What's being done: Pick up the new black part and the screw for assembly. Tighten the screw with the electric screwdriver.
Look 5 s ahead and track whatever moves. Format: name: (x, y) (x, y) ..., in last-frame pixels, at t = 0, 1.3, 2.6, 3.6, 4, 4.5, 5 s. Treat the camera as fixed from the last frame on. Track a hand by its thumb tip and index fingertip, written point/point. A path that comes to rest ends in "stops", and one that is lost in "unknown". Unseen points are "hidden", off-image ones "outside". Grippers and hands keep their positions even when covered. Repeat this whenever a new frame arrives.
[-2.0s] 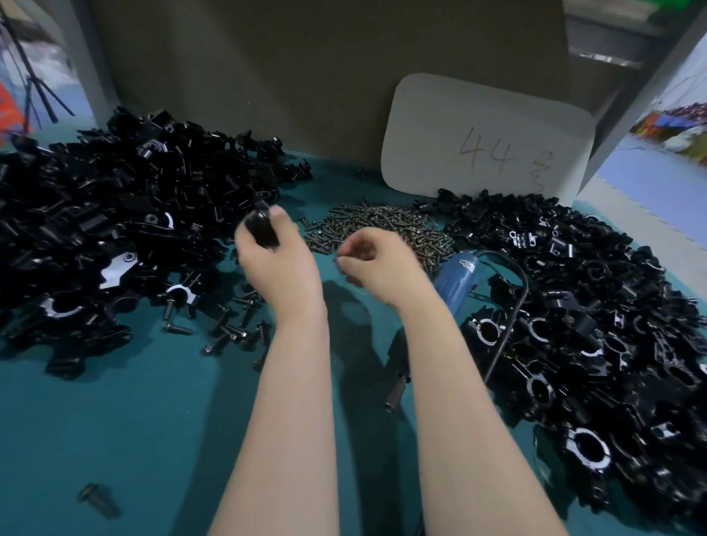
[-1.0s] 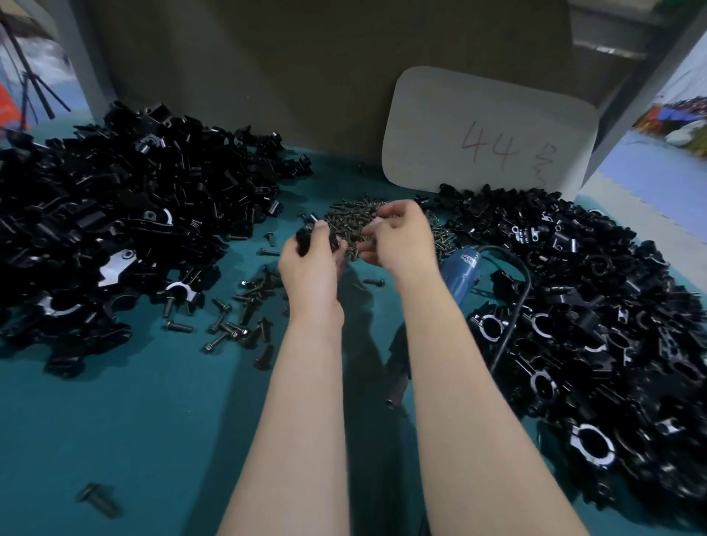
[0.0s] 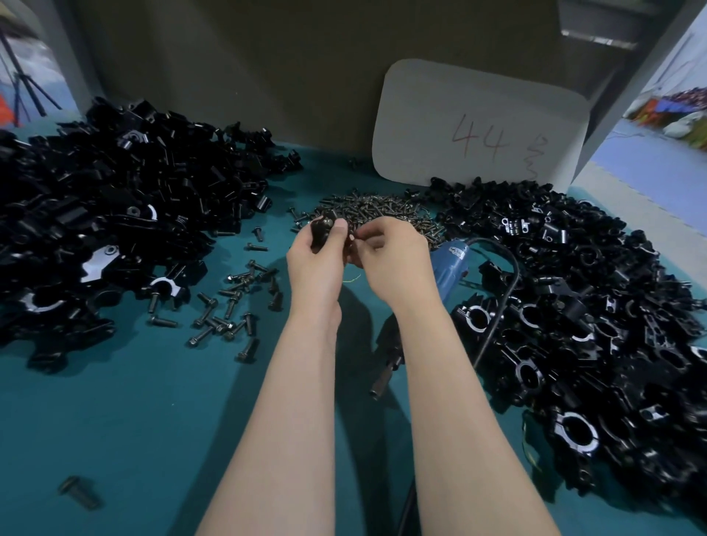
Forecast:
blue electric screwdriver: (442, 279) (449, 232) (514, 197) (509, 208) (507, 206) (511, 205) (488, 210)
black metal clamp: (326, 231) (331, 247) (304, 249) (315, 248) (310, 247) (314, 245) (304, 249)
left hand: (340, 223)/(344, 226) (328, 230)/(334, 239) (313, 239)/(312, 247) (326, 227)/(332, 239) (322, 226)/(328, 241) (325, 229)/(331, 243) (315, 234)/(320, 247)
right hand: (359, 236)/(352, 236) (461, 201)/(457, 208) (506, 151)/(504, 159) (500, 178)/(518, 193) (491, 177)/(524, 188) (515, 167)/(533, 189) (502, 174)/(515, 185)

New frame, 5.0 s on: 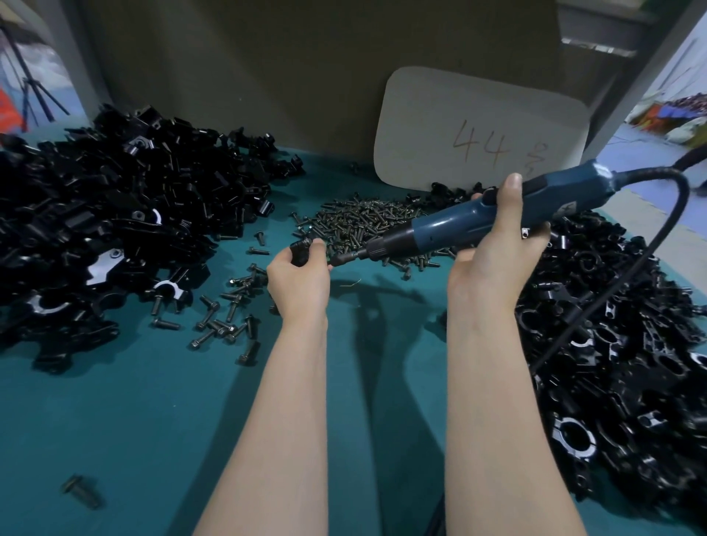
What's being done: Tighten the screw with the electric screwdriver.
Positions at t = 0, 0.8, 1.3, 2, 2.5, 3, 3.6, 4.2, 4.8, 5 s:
blue electric screwdriver: (486, 217) (496, 213) (507, 185) (500, 140) (523, 158) (532, 170) (531, 186) (500, 172) (504, 180) (504, 177)
black metal clamp: (305, 253) (316, 256) (316, 254) (334, 269) (333, 260) (336, 257) (325, 250) (321, 255) stops
left hand: (316, 238)/(321, 251) (327, 241)/(331, 253) (327, 243)/(332, 257) (338, 259)/(338, 274) (344, 250)/(342, 266) (345, 245)/(341, 270) (330, 235)/(335, 250) (332, 241)/(336, 256) stops
right hand: (500, 181)/(514, 191) (511, 179)/(519, 192) (487, 163)/(516, 158) (452, 147)/(474, 119) (496, 144)/(509, 130) (524, 141)/(526, 135) (520, 152)/(550, 164) (465, 152)/(507, 147) (467, 158)/(516, 162) (466, 159)/(512, 158)

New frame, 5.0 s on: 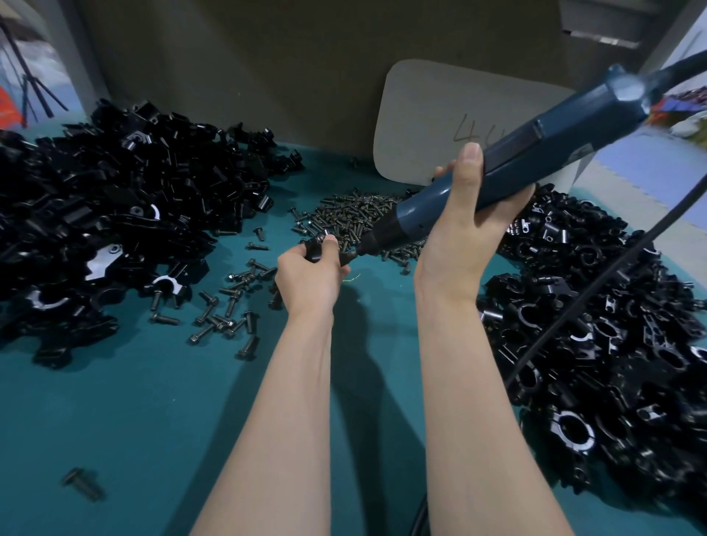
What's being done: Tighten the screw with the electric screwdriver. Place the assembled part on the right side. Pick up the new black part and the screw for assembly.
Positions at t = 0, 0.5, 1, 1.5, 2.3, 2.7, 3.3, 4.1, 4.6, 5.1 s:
blue electric screwdriver: (503, 169) (507, 164) (518, 141) (465, 242) (419, 288) (423, 277) stops
black metal clamp: (318, 249) (319, 247) (340, 262) (335, 244) (356, 231) (504, 242) hidden hidden hidden hidden
left hand: (327, 232)/(330, 250) (332, 234)/(332, 249) (350, 250)/(346, 269) (307, 224)/(338, 241) (370, 229)/(362, 233) (496, 231)/(494, 238) (541, 263)/(553, 269) (320, 204)/(319, 199) (224, 195)/(219, 198) (235, 184)/(226, 184)
right hand: (464, 151)/(511, 151) (471, 148)/(512, 142) (495, 127)/(491, 120) (451, 202)/(481, 211) (423, 236)/(430, 235) (520, 239)/(515, 255) (580, 277)/(582, 261) (350, 200)/(348, 190) (249, 209)/(247, 192) (243, 207)/(251, 192)

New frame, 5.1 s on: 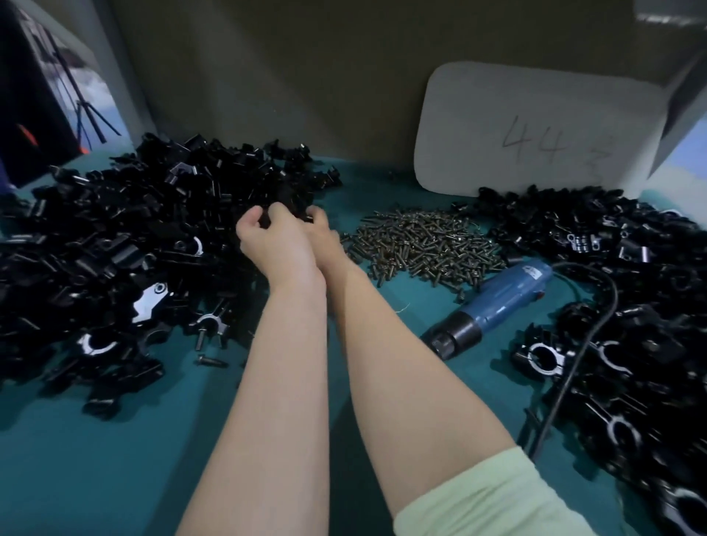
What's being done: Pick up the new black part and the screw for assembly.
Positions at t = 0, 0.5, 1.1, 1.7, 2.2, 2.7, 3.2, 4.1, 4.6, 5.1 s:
black metal clamp: hidden (367, 192) (449, 232) (416, 236) (404, 251) (401, 259) (406, 252) (417, 252) (365, 257) (340, 261)
left hand: (278, 213)/(268, 211) (363, 187)/(345, 203) (449, 213)/(449, 218) (413, 225)/(419, 213) (390, 224)/(386, 237) (367, 238)/(395, 253) (390, 233)/(405, 253) (440, 243)/(415, 229) (371, 241)/(382, 249) (333, 248)/(350, 249)
right hand: (284, 234)/(291, 216) (365, 195)/(365, 184) (501, 265)/(502, 258) (475, 237)/(482, 221) (435, 254)/(431, 234) (423, 258)/(427, 239) (422, 261)/(422, 249) (438, 260)/(431, 251) (441, 259)/(429, 256) (387, 273)/(389, 266)

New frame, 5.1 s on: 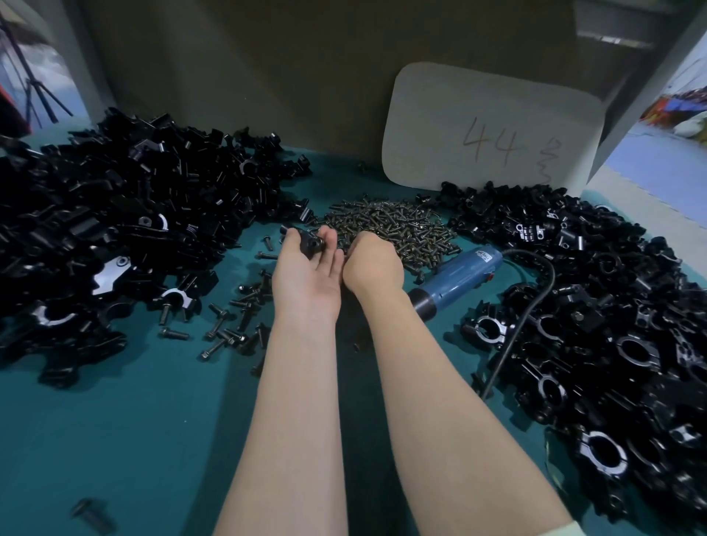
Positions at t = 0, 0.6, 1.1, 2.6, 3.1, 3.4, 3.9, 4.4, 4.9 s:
black metal clamp: (306, 241) (337, 239) (363, 236) (364, 247) (371, 243) (373, 243) (381, 243) (376, 247) (375, 248)
left hand: (299, 228)/(316, 231) (330, 230)/(349, 233) (370, 227)/(356, 216) (381, 236)/(375, 241) (385, 228)/(359, 236) (386, 234)/(365, 243) (395, 240)/(367, 228) (389, 246)/(365, 246) (389, 242)/(372, 251)
right hand: (352, 255)/(355, 249) (361, 249)/(355, 241) (385, 250)/(371, 255) (398, 219)/(395, 221) (382, 221)/(386, 231) (390, 227)/(389, 227) (401, 212)/(404, 241) (394, 232)/(393, 233) (391, 234)/(391, 231)

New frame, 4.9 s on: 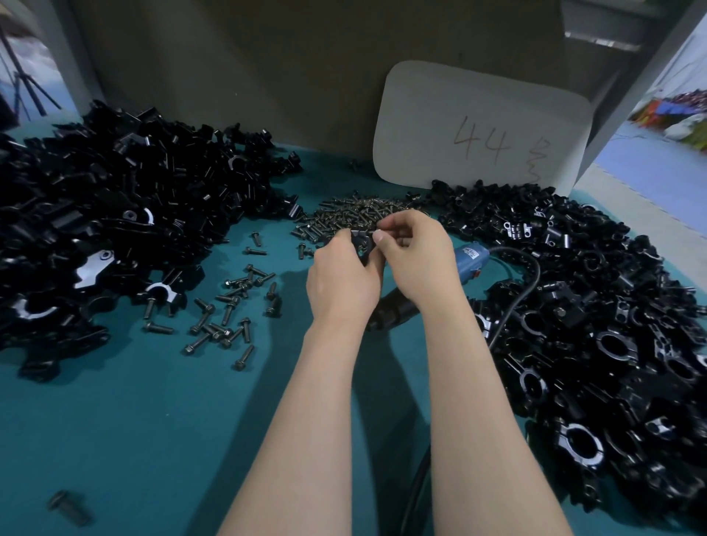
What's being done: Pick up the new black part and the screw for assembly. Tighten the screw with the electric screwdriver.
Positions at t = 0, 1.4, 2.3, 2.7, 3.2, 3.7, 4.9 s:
blue electric screwdriver: (411, 301) (411, 301) (411, 301) (411, 301) (411, 301) (411, 301) (420, 285)
black metal clamp: (361, 243) (298, 234) (339, 235) (335, 232) (333, 227) (340, 225) (330, 246)
left hand: (375, 238)/(359, 246) (299, 222)/(300, 226) (340, 218)/(346, 225) (351, 223)/(354, 225) (349, 218)/(350, 223) (357, 215)/(354, 213) (331, 226)/(338, 237)
right hand: (377, 229)/(377, 227) (322, 248)/(317, 248) (385, 230)/(384, 225) (364, 229)/(372, 236) (360, 225)/(363, 247) (371, 220)/(364, 261) (409, 267)/(465, 250)

